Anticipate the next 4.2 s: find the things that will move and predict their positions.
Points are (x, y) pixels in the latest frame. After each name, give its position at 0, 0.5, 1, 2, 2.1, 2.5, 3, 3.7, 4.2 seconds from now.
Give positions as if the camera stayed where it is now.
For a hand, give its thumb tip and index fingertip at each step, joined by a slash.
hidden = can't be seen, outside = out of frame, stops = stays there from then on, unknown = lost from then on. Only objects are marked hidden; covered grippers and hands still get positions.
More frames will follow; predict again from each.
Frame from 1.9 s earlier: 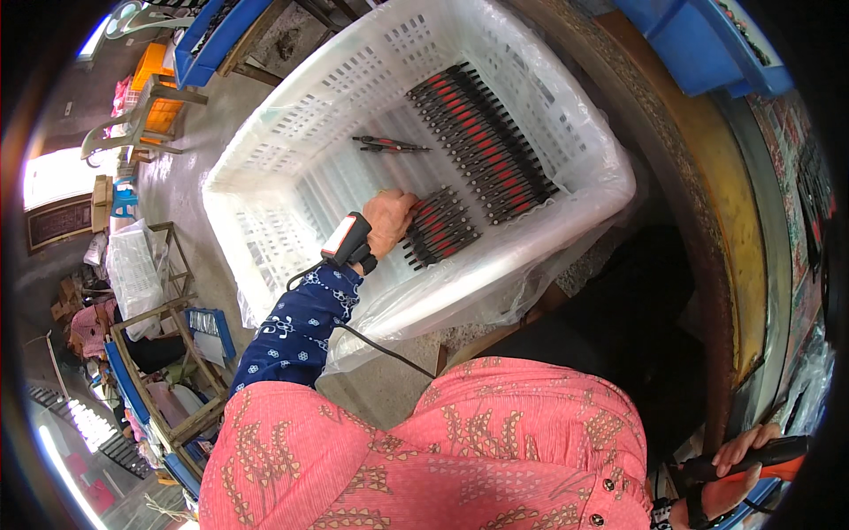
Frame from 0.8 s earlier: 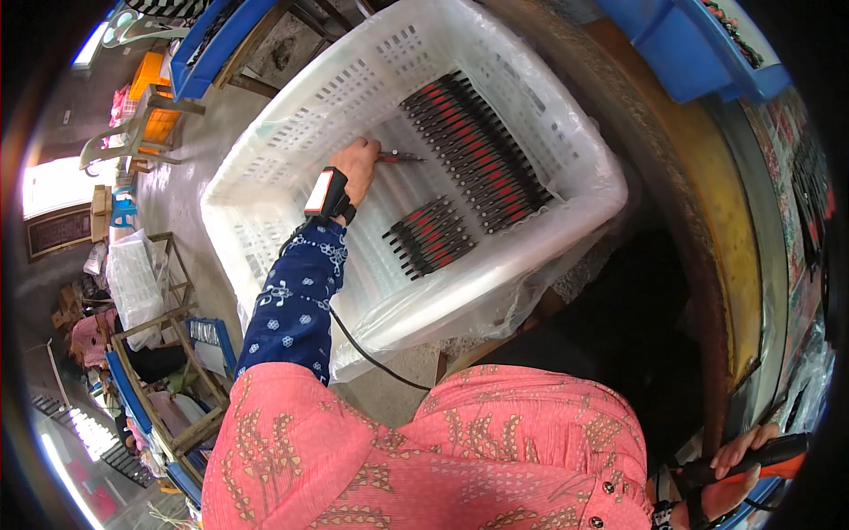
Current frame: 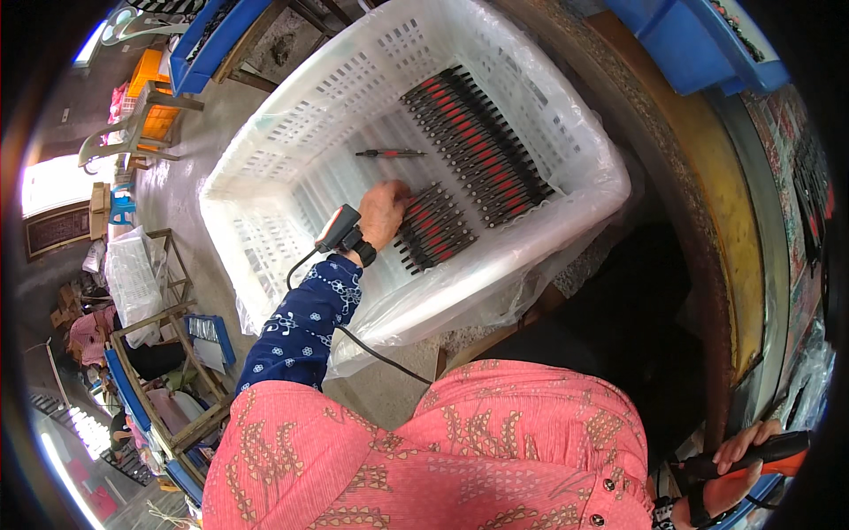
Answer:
black and red drafting compass: (390, 154) (392, 154) (407, 193) (405, 194) (405, 194) hidden hidden hidden hidden
left hand: (400, 200)/(403, 190) (377, 157)/(383, 148) (395, 198)/(395, 193) (384, 188)/(394, 172) (379, 173)/(386, 155) (476, 115)/(487, 97) (783, 267)/(791, 264) (802, 229)/(812, 224) unknown
right hand: (758, 454)/(759, 437) (760, 454)/(759, 438) (759, 460)/(758, 440) (753, 461)/(758, 438) (752, 462)/(757, 438) (741, 465)/(752, 435) (736, 515)/(756, 483) (735, 520)/(757, 492) unknown

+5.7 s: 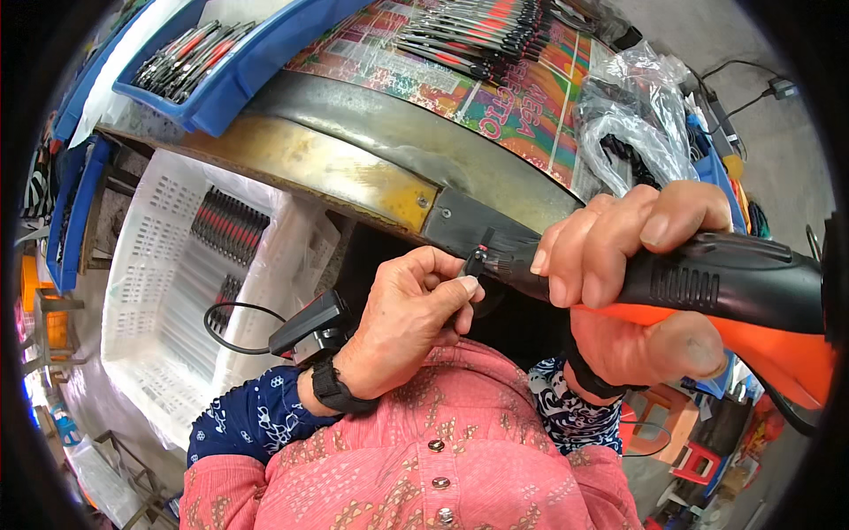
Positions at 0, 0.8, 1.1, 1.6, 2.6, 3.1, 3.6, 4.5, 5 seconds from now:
black and orange electric screwdriver: (696, 294) (684, 288) (677, 278) (668, 261) (668, 269) (646, 247) (626, 222) (726, 317) (727, 318)
black and red drafting compass: (470, 270) (474, 273) (476, 274) (478, 274) (478, 273) (479, 272) (480, 273) (386, 172) (316, 83)
left hand: (473, 279)/(472, 277) (478, 281)/(474, 278) (478, 282)/(472, 281) (480, 281)/(473, 282) (478, 278)/(475, 280) (478, 281)/(474, 286) (476, 282)/(473, 288) (389, 186)/(384, 162) (315, 82)/(322, 62)
right hand: (712, 411)/(660, 225) (698, 412)/(648, 225) (701, 412)/(647, 218) (702, 400)/(644, 207) (697, 412)/(641, 214) (684, 408)/(620, 199) (673, 398)/(602, 183) (674, 368)/(677, 239) (637, 347)/(675, 262)

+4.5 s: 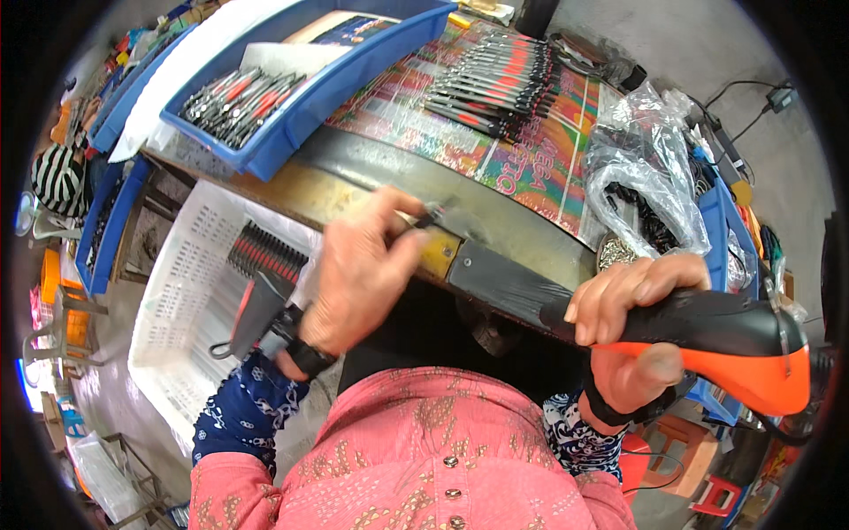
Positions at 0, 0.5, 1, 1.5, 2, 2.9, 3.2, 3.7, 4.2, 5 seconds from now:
black and orange electric screwdriver: (692, 338) (708, 341) (709, 328) (711, 318) (712, 327) (669, 346) hidden hidden hidden hidden
black and red drafting compass: (415, 223) (359, 131) (352, 134) (345, 136) (338, 139) stops
black and red drafting compass: hidden hidden (494, 112) (500, 110) (504, 104) (480, 313) (482, 313) (487, 306) stops
left hand: (418, 237)/(414, 216) (352, 137)/(358, 119) (486, 111)/(493, 95) (492, 119)/(497, 103) (501, 116)/(501, 98) (478, 311)/(481, 313) (487, 312)/(489, 320) (490, 309)/(490, 324) stops
right hand: (641, 381)/(652, 276) (620, 369)/(658, 296) (638, 357)/(663, 289) (643, 348)/(665, 285) (635, 358)/(669, 289) (668, 442)/(649, 296) unknown

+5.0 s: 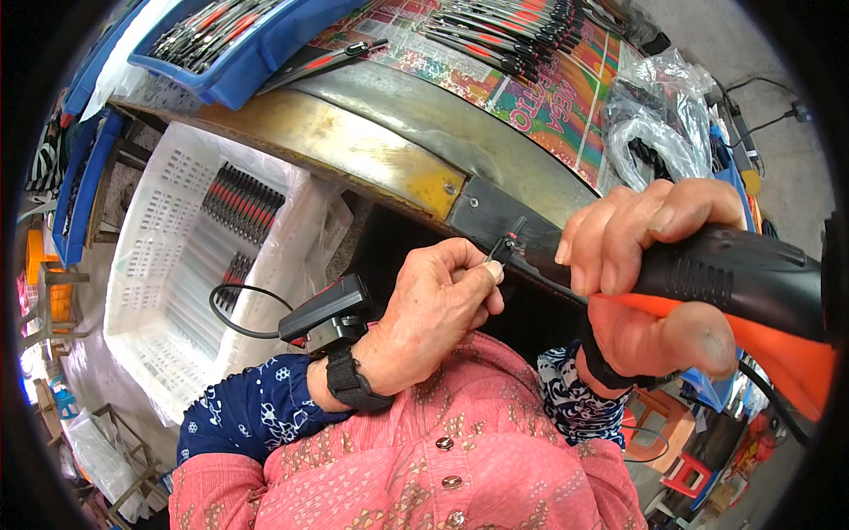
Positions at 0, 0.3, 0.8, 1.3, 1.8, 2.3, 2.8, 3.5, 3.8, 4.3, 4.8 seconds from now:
black and orange electric screwdriver: hidden hidden hidden (674, 225) (679, 220) (734, 299) (745, 330) (744, 308) (741, 302) (740, 311) (733, 337)
black and red drafting compass: (496, 256) (495, 255) (495, 256) (497, 256) (497, 257) (480, 267) (346, 67) (328, 66) stops
black and red drafting compass: hidden hidden hidden hidden hidden hidden hidden (497, 58) (493, 65) (497, 77) (492, 255)
left hand: (500, 263)/(497, 282) (500, 263)/(497, 282) (498, 266)/(495, 282) (496, 266)/(492, 284) (496, 265)/(491, 284) (482, 274)/(470, 254) (347, 78)/(346, 61) (481, 60)/(483, 56) (478, 70)/(478, 60) (495, 95)/(499, 69) (495, 259)/(494, 257)

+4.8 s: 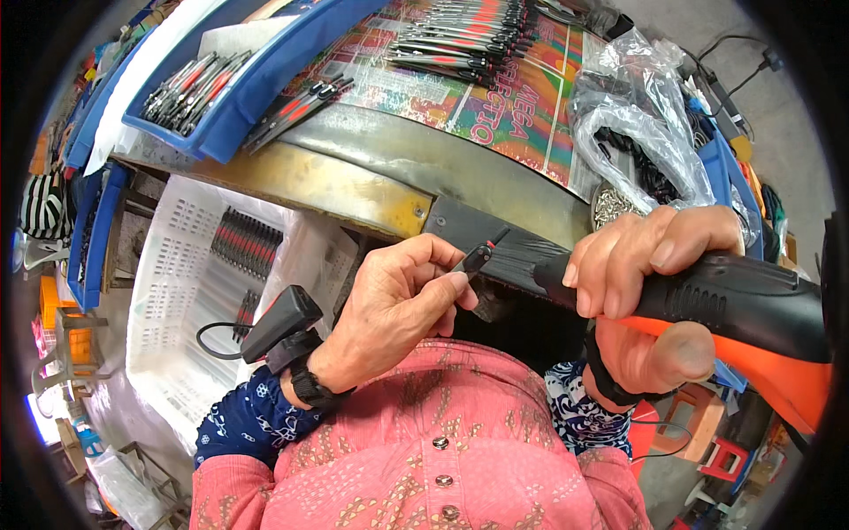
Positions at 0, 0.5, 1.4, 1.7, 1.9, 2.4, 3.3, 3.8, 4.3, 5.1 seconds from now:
black and orange electric screwdriver: (699, 315) (669, 295) (638, 270) (623, 258) (620, 257) (622, 245) (593, 225) (557, 194) (575, 193) (723, 316)
black and red drafting compass: (463, 269) (461, 274) (459, 267) (458, 264) (457, 265) (453, 265) (444, 264) (435, 264) (434, 271) (321, 126)
left hand: (466, 272)/(467, 270) (468, 275)/(469, 289) (470, 275)/(472, 291) (470, 274)/(473, 292) (470, 274)/(473, 292) (470, 275)/(470, 291) (470, 277)/(472, 292) (468, 275)/(468, 291) (471, 277)/(469, 293) (337, 133)/(334, 117)
right hand: (698, 418)/(670, 247) (664, 398)/(613, 220) (642, 347)/(578, 190) (635, 340)/(568, 186) (634, 336)/(566, 184) (649, 330)/(560, 165) (625, 287)/(555, 152) (518, 249)/(523, 148) (523, 220)/(532, 138) (642, 353)/(656, 220)

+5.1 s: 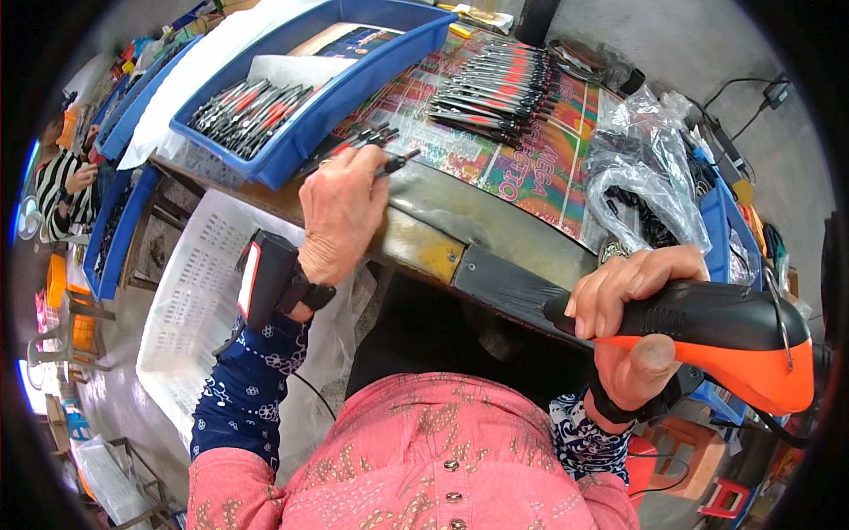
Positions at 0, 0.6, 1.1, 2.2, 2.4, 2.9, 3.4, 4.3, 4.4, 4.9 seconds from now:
black and orange electric screwdriver: (692, 335) (705, 316) (703, 310) (668, 338) (653, 325) (635, 313) (625, 312) (614, 298) (613, 300) (604, 291)
black and red drafting compass: hidden (471, 128) (481, 128) (488, 315) stops
left hand: (383, 179)/(382, 164) (456, 128)/(461, 116) (481, 134)/(475, 124) (489, 317)/(484, 321) (487, 312)/(482, 320) (490, 314)/(486, 326) stops
right hand: (628, 361)/(644, 268) (635, 340)/(644, 267) (612, 341)/(650, 271) (668, 413)/(644, 286) (668, 403)/(626, 276) (637, 364)/(596, 253) (629, 350)/(585, 244) (610, 340)/(571, 231) stops

